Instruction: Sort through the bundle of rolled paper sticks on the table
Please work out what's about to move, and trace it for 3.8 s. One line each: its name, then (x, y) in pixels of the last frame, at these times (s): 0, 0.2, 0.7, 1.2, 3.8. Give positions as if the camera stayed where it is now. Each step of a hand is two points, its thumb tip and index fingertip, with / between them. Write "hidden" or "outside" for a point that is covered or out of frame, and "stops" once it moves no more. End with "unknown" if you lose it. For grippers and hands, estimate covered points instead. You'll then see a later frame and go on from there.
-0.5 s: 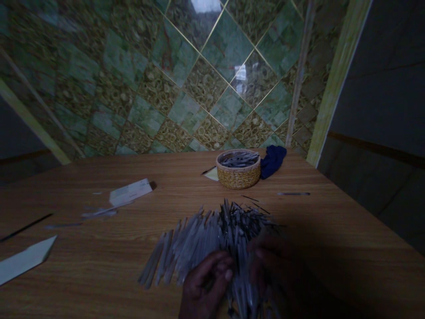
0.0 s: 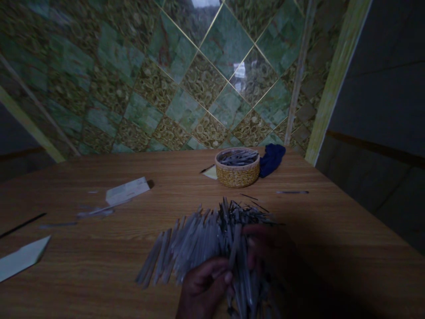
grey rolled paper stick: (235, 246) (227, 241) (227, 241) (236, 248) (232, 249)
left hand: (232, 272)/(234, 272) (227, 266)/(228, 262) (226, 264)/(226, 261) (234, 270)/(235, 272) (226, 274)/(227, 273)
right hand: (248, 242)/(241, 241) (266, 237)/(262, 242) (263, 263)/(261, 266) (289, 204)/(286, 212) (275, 290)/(274, 289)

